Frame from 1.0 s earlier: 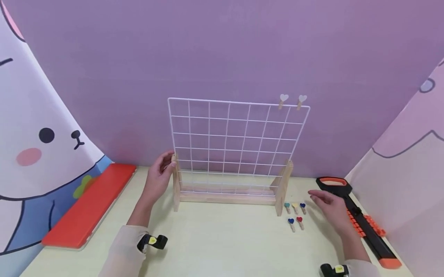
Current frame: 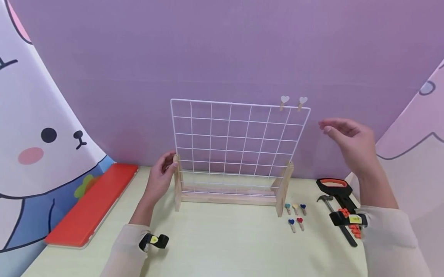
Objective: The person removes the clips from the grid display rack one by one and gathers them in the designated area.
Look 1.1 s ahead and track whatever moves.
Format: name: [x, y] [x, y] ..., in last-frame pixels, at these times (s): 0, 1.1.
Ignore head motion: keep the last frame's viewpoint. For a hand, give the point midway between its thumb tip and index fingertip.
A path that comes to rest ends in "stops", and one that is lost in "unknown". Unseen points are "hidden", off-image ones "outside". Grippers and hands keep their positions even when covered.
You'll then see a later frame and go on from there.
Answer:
right hand: [322, 126] [308, 88]

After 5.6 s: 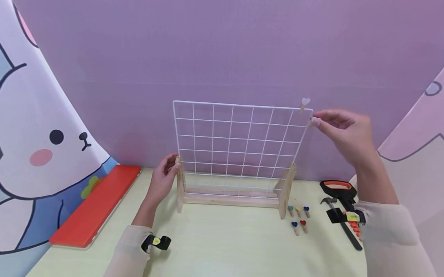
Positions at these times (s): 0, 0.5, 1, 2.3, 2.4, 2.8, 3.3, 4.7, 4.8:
white heart wooden clip: [312, 122] [315, 144] [315, 167] [316, 212] [316, 215] [314, 223] stops
right hand: [313, 121] [316, 143] [314, 165] [314, 209] [313, 212] [310, 221] stops

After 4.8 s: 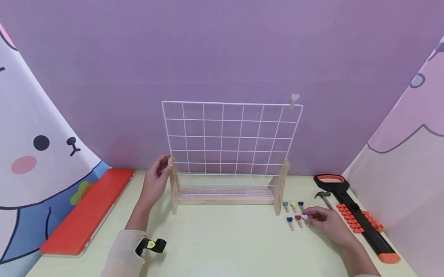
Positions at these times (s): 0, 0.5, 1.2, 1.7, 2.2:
right hand: [303, 217] [313, 208] [319, 155] [318, 122] [311, 105]

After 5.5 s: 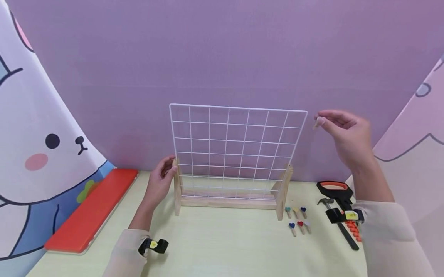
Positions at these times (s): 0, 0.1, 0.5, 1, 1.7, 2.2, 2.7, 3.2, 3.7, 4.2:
white heart wooden clip: [318, 122] [319, 126] [318, 142] [315, 164] [315, 190] [315, 206] [315, 216] [315, 220] [314, 218] [312, 217]
right hand: [318, 118] [317, 122] [316, 140] [313, 162] [313, 187] [313, 201] [312, 211] [311, 216] stops

